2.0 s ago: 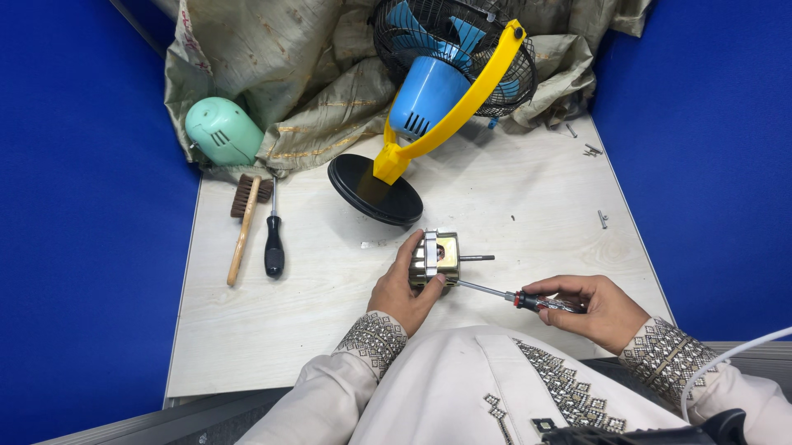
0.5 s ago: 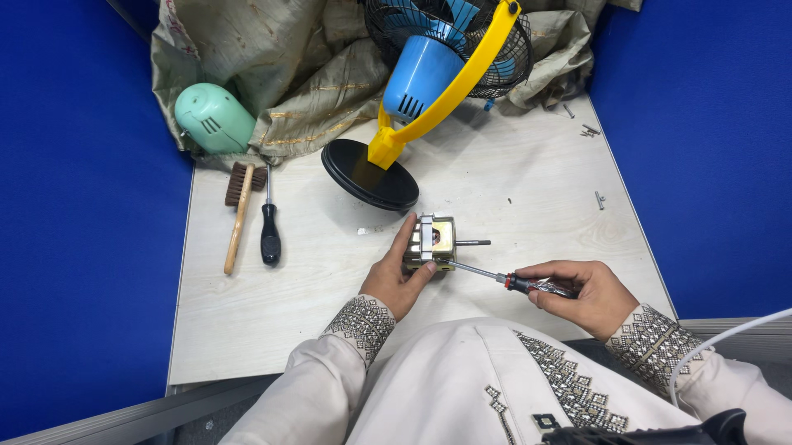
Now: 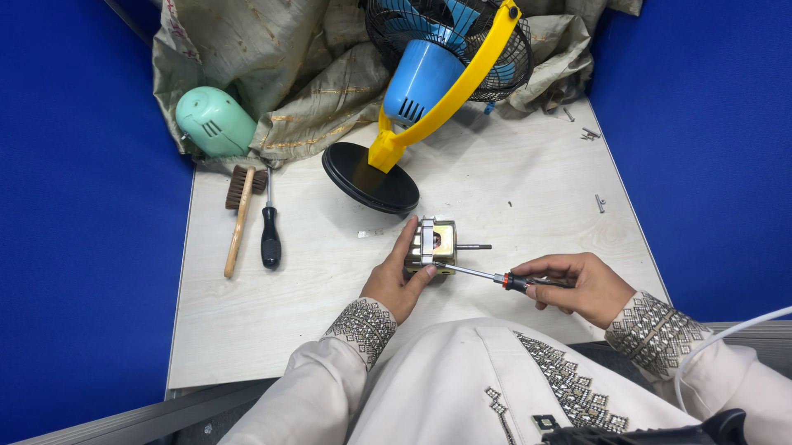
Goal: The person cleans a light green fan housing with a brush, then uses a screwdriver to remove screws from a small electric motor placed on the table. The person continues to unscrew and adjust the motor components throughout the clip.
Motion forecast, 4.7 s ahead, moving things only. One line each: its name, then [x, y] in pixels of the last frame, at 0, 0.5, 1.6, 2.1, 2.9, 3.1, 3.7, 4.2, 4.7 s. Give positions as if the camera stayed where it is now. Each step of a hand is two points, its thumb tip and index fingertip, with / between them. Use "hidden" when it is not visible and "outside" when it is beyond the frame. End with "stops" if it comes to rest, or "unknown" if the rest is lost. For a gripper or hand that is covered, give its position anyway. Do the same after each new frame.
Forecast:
left hand: [434, 271]/[414, 216] [433, 272]/[415, 215] [413, 268]/[410, 218] stops

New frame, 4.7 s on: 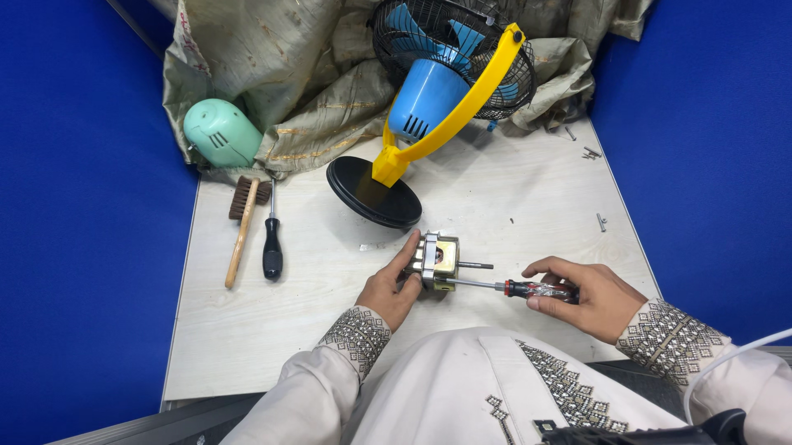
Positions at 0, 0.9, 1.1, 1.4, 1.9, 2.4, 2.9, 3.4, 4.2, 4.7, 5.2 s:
right hand: [530, 303]/[528, 282] [538, 305]/[534, 289] [526, 314]/[526, 279] [522, 313]/[520, 275] [519, 307]/[517, 265] [518, 305]/[513, 262] [517, 304]/[512, 267] [518, 304]/[513, 274] [526, 298]/[519, 273] [525, 298]/[516, 280] [533, 295]/[525, 274]

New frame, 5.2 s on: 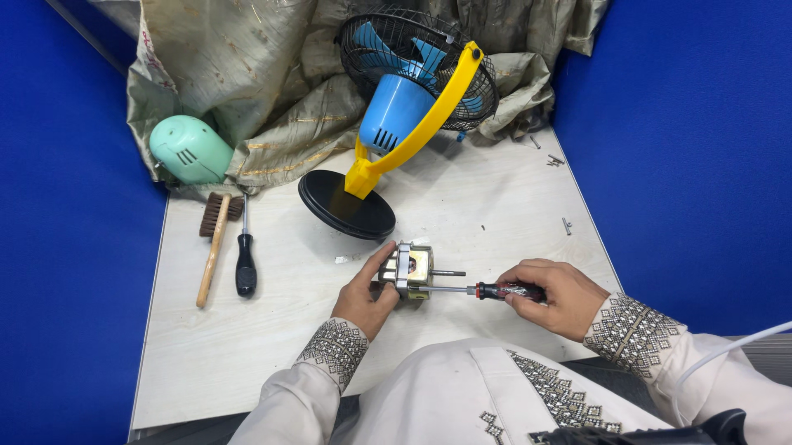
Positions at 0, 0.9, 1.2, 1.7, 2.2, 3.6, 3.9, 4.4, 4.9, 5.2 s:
right hand: [508, 302]/[500, 282] [503, 309]/[493, 279] [504, 304]/[499, 286] [503, 318]/[489, 288] [499, 317]/[487, 283] [506, 307]/[490, 284] stops

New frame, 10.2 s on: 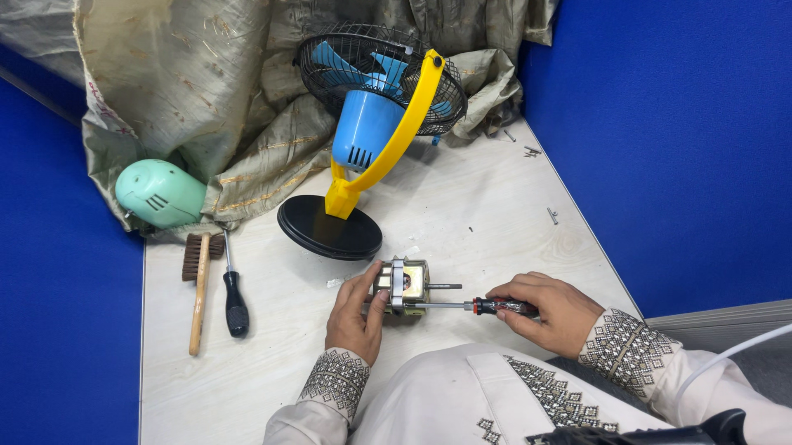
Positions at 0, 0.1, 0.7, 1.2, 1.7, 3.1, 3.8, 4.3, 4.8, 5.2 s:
left hand: [385, 291]/[378, 259] [381, 293]/[370, 265] [383, 301]/[378, 300] [382, 313]/[382, 304] [379, 298]/[374, 299] [382, 301]/[376, 306] [377, 298]/[376, 304] [385, 311]/[382, 309] stops

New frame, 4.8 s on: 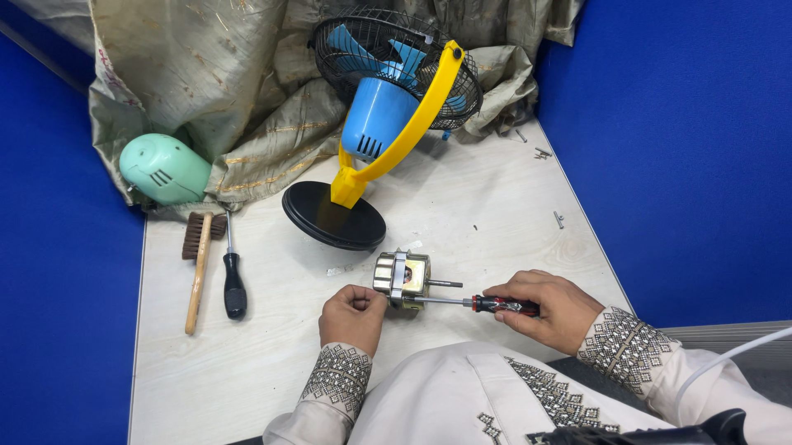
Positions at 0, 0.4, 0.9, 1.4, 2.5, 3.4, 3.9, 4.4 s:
red and black screwdriver: [480, 303] [483, 300] [483, 301] [480, 302] [505, 274] [454, 270] [465, 277] [465, 277]
small metal electric motor: [401, 278] [403, 277] [405, 276] [402, 273] [403, 276] [407, 276] [417, 280] [426, 284]
left hand: [382, 298]/[378, 304] [383, 292]/[379, 299] [385, 289]/[381, 301] [380, 286]/[381, 295] [380, 294]/[381, 296] [397, 264]/[396, 254] [456, 238]/[452, 246] [441, 244]/[439, 245]
right hand: [498, 319]/[482, 293] [495, 319]/[485, 290] [495, 319]/[481, 293] [487, 321]/[478, 293] [509, 296]/[513, 278] [458, 295]/[459, 264] [460, 253]/[458, 236] [507, 246]/[509, 242]

